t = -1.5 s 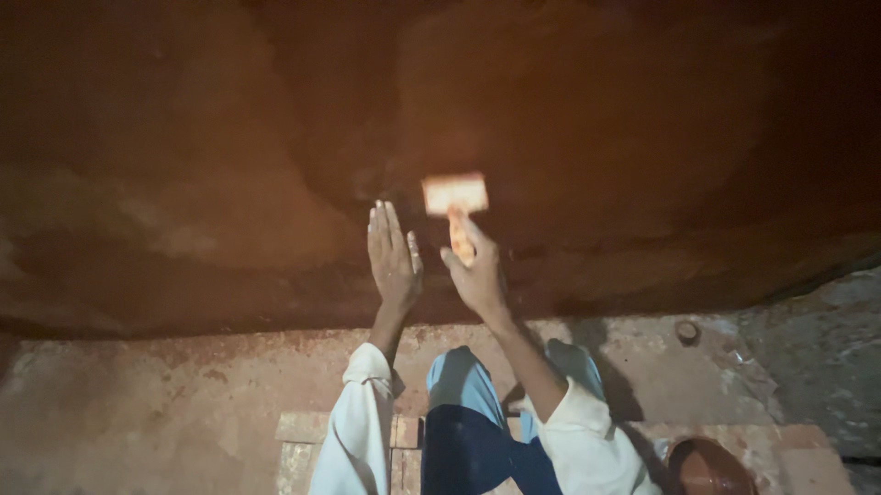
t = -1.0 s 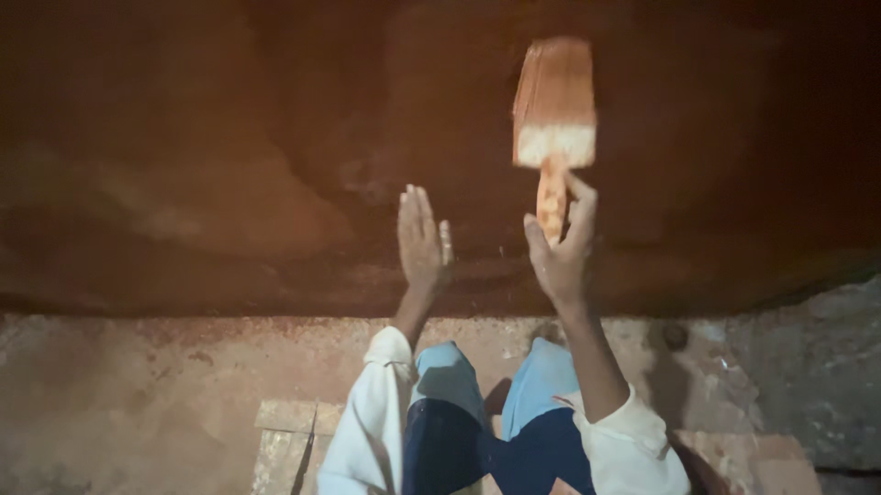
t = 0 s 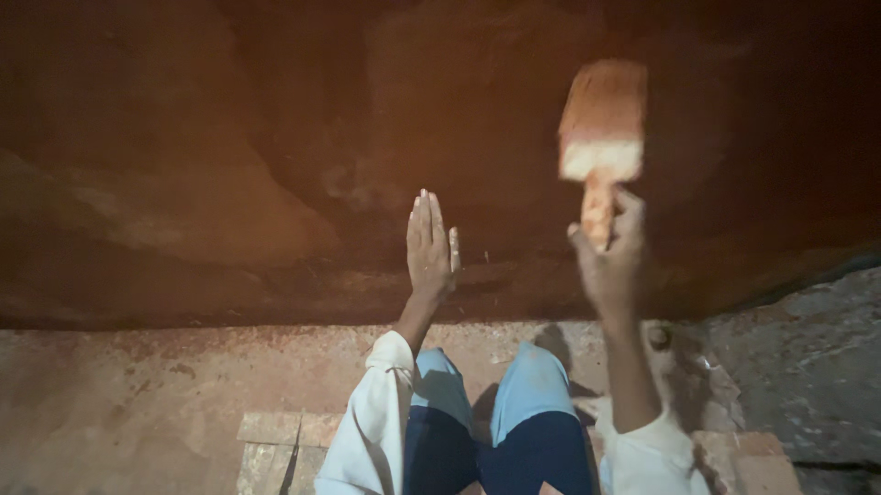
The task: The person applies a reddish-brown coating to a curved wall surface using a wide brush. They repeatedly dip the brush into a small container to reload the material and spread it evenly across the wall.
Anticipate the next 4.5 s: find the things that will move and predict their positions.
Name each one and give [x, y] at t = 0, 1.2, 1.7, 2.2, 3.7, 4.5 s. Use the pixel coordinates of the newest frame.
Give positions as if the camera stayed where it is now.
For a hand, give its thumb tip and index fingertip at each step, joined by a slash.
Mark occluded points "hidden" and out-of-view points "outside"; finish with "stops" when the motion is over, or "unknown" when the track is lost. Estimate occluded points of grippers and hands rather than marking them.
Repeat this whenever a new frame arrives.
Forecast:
wide paint brush with wooden handle: [600, 157] [622, 242] [481, 229] [594, 223] [461, 280] [453, 226]
left hand: [451, 228]/[430, 195] [422, 228]/[397, 197] [418, 224]/[392, 193] [419, 223]/[392, 192] [399, 232]/[376, 200] [381, 234]/[362, 203]
right hand: [572, 229]/[607, 193] [598, 259]/[595, 258] [484, 277]/[486, 263] [585, 236]/[577, 241] [476, 298]/[458, 295] [459, 264]/[450, 262]

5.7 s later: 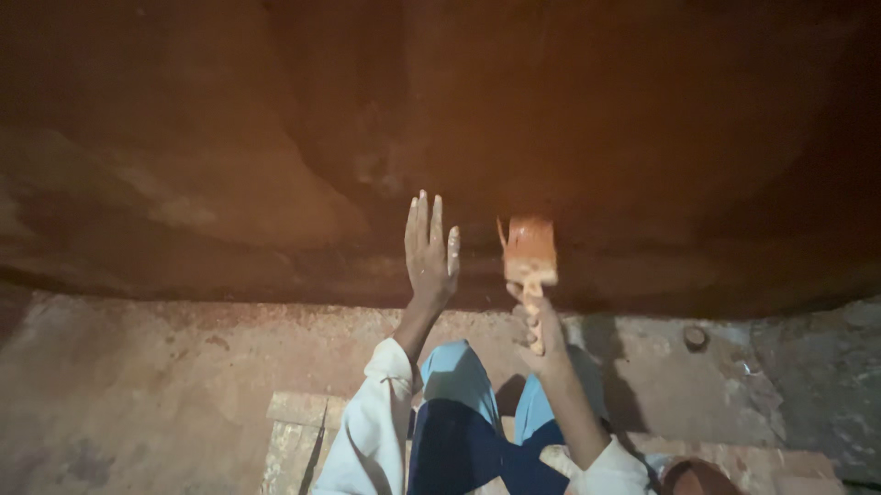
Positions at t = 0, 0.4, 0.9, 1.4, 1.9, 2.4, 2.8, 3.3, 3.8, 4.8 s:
wide paint brush with wooden handle: [530, 271] [514, 212] [511, 227] [662, 246] [473, 233] [708, 320] outside outside outside [728, 474]
left hand: [453, 231]/[436, 199] [450, 232]/[433, 200] [440, 229]/[416, 197] [450, 225]/[423, 193] [449, 231]/[421, 201] [514, 317]/[494, 279] [634, 432]/[636, 407] [625, 400]/[629, 395] [663, 453]/[670, 434] [661, 457]/[668, 437]
right hand: [531, 300]/[512, 293] [520, 242]/[500, 236] [522, 285]/[512, 277] [635, 269]/[630, 287] [489, 276]/[480, 274] [697, 376]/[689, 359] outside outside outside [737, 485]/outside

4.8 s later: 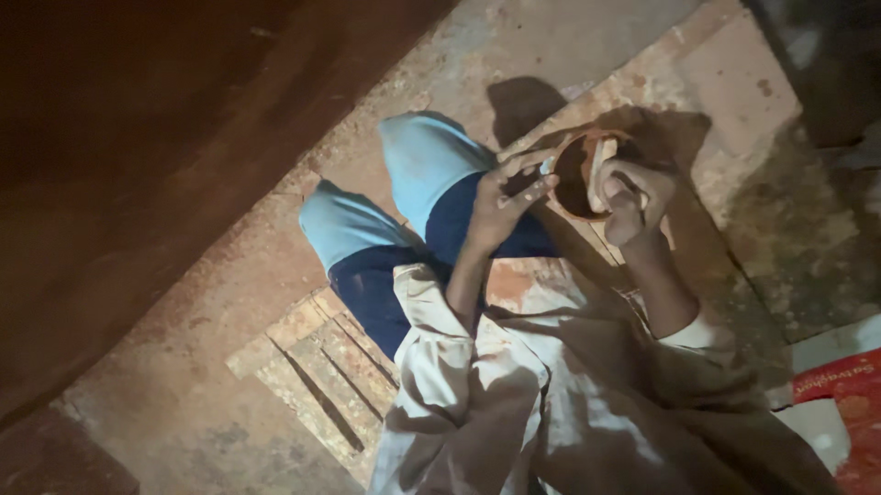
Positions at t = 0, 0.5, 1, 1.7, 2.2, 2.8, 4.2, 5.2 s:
wide paint brush with wooden handle: [603, 168] [606, 163] [679, 205] [707, 202] [709, 201] [621, 253] [692, 213] [162, 77]
left hand: [551, 183]/[552, 154] [559, 187]/[553, 150] [555, 188]/[550, 159] [568, 169]/[554, 137] [559, 173]/[551, 147] [560, 172]/[556, 154] [554, 178]/[550, 160] [65, 138]/outside
right hand: [610, 178]/[607, 199] [605, 193]/[613, 201] outside/[871, 244] outside outside/[865, 283] [649, 418]/[642, 395] [802, 150]/[764, 115] [202, 130]/[223, 143]

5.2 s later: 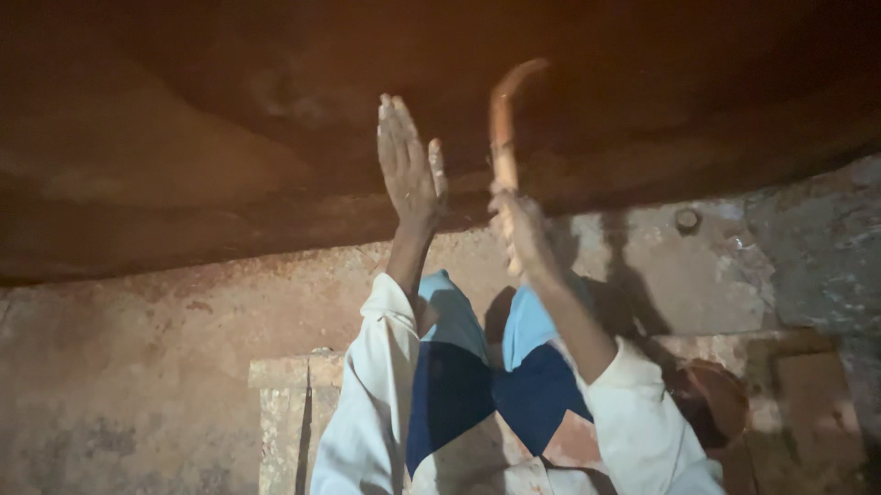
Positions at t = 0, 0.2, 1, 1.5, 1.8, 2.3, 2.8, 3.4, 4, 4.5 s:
wide paint brush with wooden handle: [502, 151] [456, 167] [605, 152] [503, 163] [671, 177] [506, 184] [556, 112] [508, 194] [500, 68] [500, 201]
left hand: [430, 142]/[395, 104] [423, 154]/[389, 118] [429, 155]/[396, 119] [411, 161]/[375, 129] [423, 158]/[389, 125] [411, 158]/[375, 125] [435, 158]/[401, 121] [427, 157]/[394, 116] [437, 155]/[409, 118] [432, 165]/[405, 129]
right hand: [499, 188]/[491, 201] [468, 208]/[465, 233] [599, 180]/[583, 194] [512, 206]/[506, 225] [670, 194]/[644, 206] [534, 229]/[514, 226] [585, 151]/[549, 159] [517, 225]/[498, 227] [530, 147]/[478, 150] [514, 233]/[499, 241]

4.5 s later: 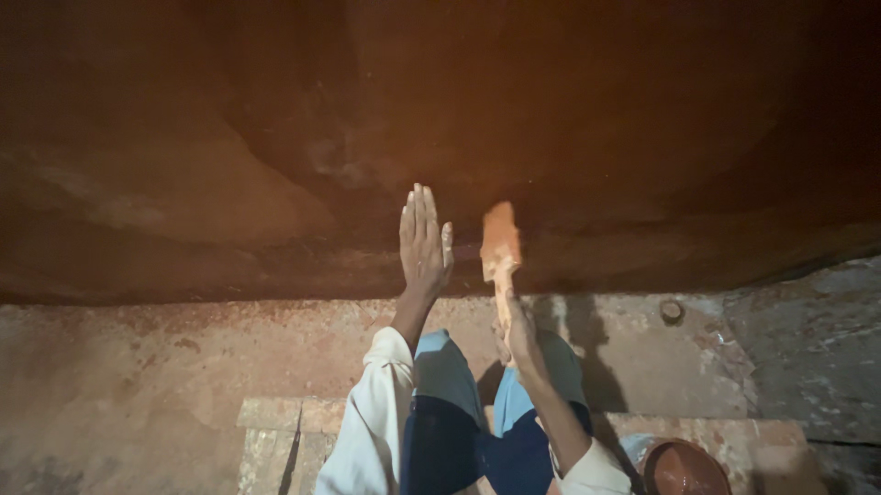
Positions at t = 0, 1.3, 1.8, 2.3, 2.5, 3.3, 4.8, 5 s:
wide paint brush with wooden handle: [501, 260] [525, 223] [613, 237] [496, 253] [528, 259] [523, 247] [485, 244] [577, 227]
left hand: [444, 222]/[424, 189] [428, 220]/[403, 191] [430, 222]/[407, 191] [429, 226]/[408, 194] [441, 227]/[420, 194] [450, 219]/[431, 185] [420, 229]/[396, 197] [436, 227]/[413, 194]
right hand: [512, 291]/[497, 297] [530, 257]/[514, 257] [613, 253]/[595, 251] [504, 296]/[504, 287] [525, 289]/[525, 284] [527, 289]/[525, 280] [486, 296]/[505, 259] [556, 276]/[583, 242]

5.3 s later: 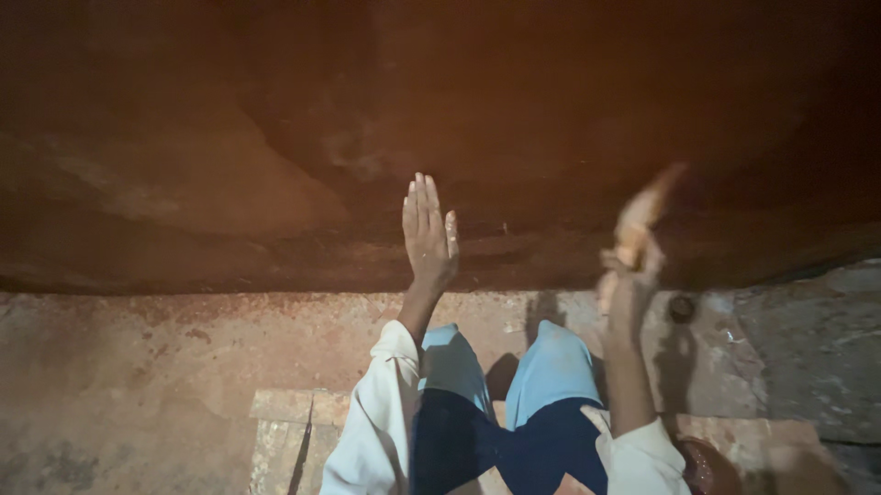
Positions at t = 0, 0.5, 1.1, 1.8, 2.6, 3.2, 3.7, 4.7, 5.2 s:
wide paint brush with wooden handle: [633, 231] [493, 219] [592, 276] [569, 174] [556, 134] [459, 233] [457, 228] [471, 231] [665, 238]
left hand: [449, 211]/[427, 177] [427, 217]/[405, 185] [455, 219]/[436, 184] [453, 216]/[435, 182] [445, 215]/[426, 180] [423, 225]/[402, 193] [410, 222]/[385, 193] [419, 225]/[393, 195] [429, 232]/[406, 200]
right hand: [601, 255]/[639, 230] [495, 277]/[511, 237] [577, 299]/[580, 277] [581, 232]/[561, 232] [555, 214]/[545, 186] [470, 261]/[465, 267] [490, 278]/[493, 260] [486, 271]/[484, 269] [652, 250]/[641, 248]

